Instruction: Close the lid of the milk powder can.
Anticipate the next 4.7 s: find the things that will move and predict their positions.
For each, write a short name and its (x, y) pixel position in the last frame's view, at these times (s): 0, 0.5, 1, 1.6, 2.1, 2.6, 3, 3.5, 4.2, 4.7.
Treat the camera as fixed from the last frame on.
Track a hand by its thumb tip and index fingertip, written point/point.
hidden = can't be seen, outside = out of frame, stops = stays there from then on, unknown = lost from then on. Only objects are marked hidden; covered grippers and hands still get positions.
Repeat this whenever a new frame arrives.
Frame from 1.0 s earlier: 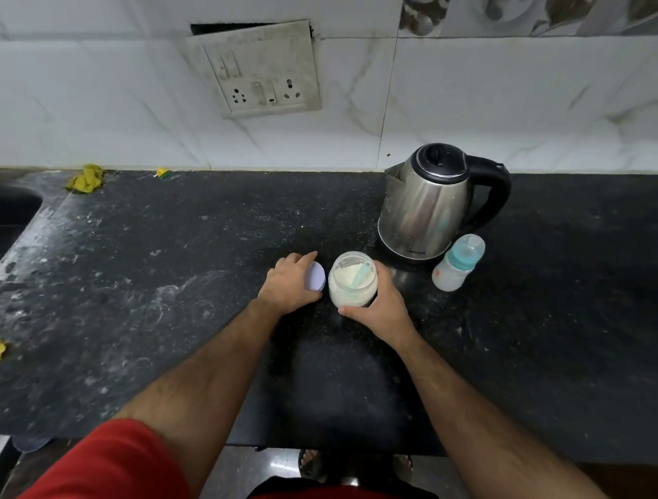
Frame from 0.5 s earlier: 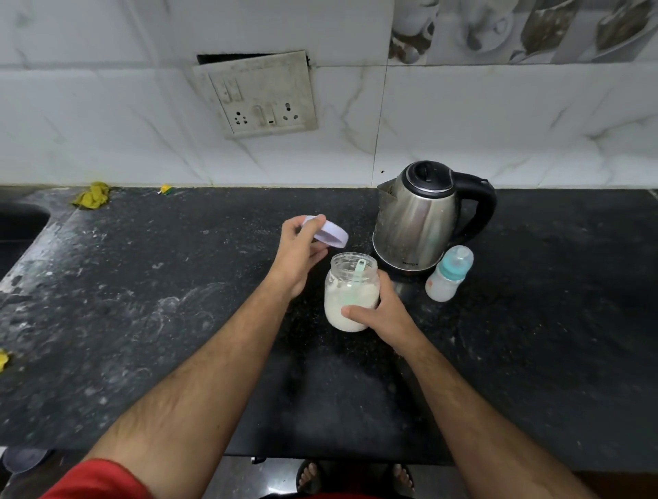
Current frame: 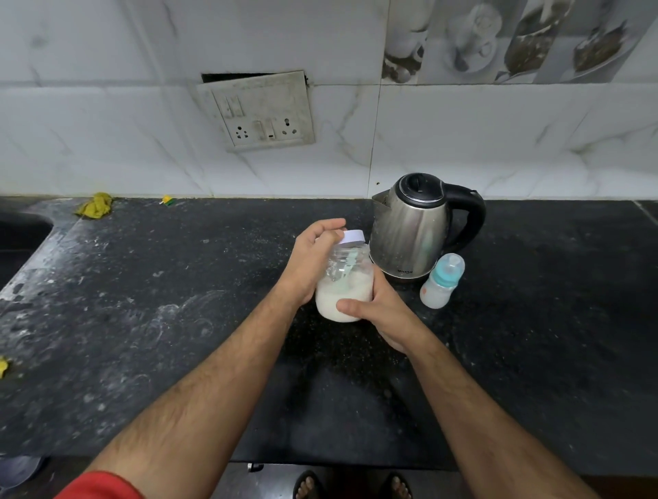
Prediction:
glass jar of milk powder: (344, 282) (348, 279) (350, 276) (345, 286) (345, 292) (351, 282) (351, 287) (357, 288) (354, 314) (368, 306)
lavender jar lid: (344, 237) (344, 242) (343, 243) (336, 245) (340, 246) (342, 248) (343, 247) (358, 244) (351, 285) (372, 286)
left hand: (341, 236)/(349, 226) (337, 241)/(351, 235) (342, 240)/(353, 242) (330, 239)/(334, 226) (347, 237)/(365, 231) (365, 228)/(350, 229) (365, 242)/(356, 232) (381, 248)/(374, 227) (319, 275)/(352, 289) (347, 282)/(360, 285)
right hand: (332, 311)/(346, 266) (326, 308)/(358, 262) (322, 305)/(358, 264) (328, 314)/(351, 265) (340, 310)/(338, 270) (320, 315)/(364, 257) (328, 315)/(358, 264) (336, 304)/(363, 258) (338, 340)/(370, 287) (358, 331)/(381, 283)

